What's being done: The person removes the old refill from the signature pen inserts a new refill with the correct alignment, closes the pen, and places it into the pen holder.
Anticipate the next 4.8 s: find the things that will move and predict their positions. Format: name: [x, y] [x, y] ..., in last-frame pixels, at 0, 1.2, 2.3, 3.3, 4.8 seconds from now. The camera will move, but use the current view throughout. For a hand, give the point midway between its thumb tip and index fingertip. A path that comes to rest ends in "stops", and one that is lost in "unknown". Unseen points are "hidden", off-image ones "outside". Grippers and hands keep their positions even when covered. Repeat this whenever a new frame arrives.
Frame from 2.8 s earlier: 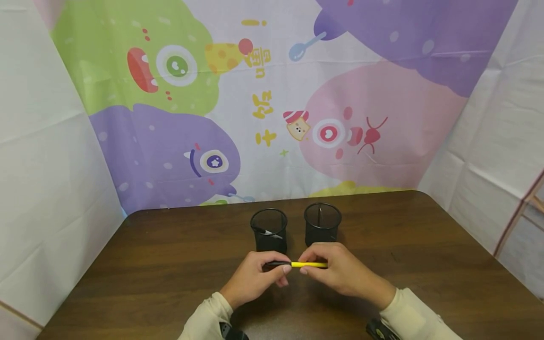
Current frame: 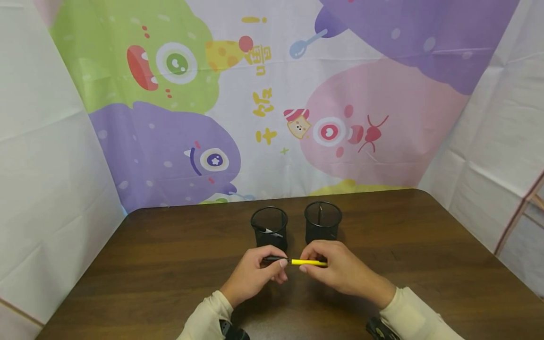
yellow pen barrel: [311, 263] [315, 259] [319, 255] stops
black pen front section: [275, 259] [273, 257] [270, 255] [267, 254] [265, 252]
left hand: [285, 257] [282, 254] [281, 251] [277, 250] [275, 249]
right hand: [297, 262] [300, 258] [305, 254] stops

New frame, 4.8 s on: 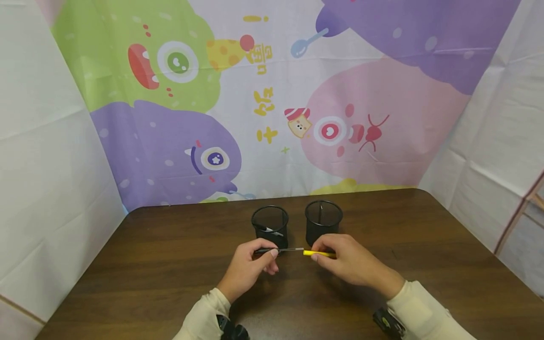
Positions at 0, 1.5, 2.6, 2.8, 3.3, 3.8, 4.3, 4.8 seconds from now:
yellow pen barrel: [322, 254] [321, 265] [323, 270] [323, 270] [323, 275] [325, 274] [320, 275] [320, 275]
right hand: [308, 252] [315, 264] [318, 267] [318, 268] [315, 265] [314, 262] [307, 256] [302, 260]

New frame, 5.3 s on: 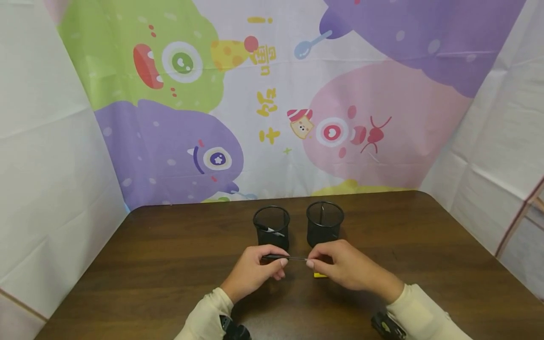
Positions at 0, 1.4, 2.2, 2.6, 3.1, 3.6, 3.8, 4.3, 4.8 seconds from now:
thin pen refill: [292, 258] [295, 264] [295, 264] [296, 263] [296, 261] [296, 262] [296, 262] [301, 258] [306, 255]
right hand: [303, 260] [301, 264] [301, 263] [303, 264] [306, 260] [302, 260] [301, 261] [308, 255] [313, 253]

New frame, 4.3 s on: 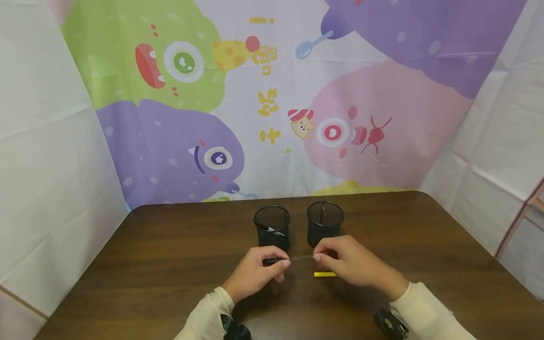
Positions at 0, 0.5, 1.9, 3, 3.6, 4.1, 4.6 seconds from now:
thin pen refill: [302, 257] [306, 255] [311, 256] [311, 265] [311, 268] [312, 270] [311, 276]
right hand: [309, 255] [313, 252] [315, 255] [315, 260] stops

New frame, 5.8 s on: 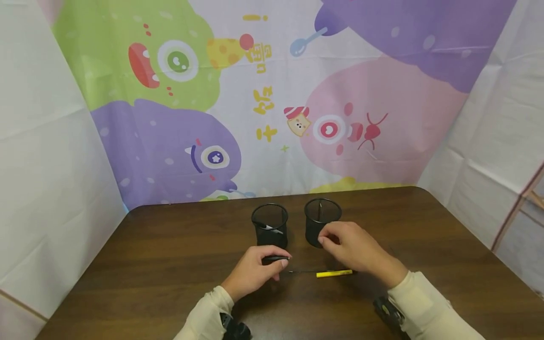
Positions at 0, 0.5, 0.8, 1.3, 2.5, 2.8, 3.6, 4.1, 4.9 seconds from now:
right hand: [315, 238] [313, 227] [313, 218] [313, 214] [307, 223] stops

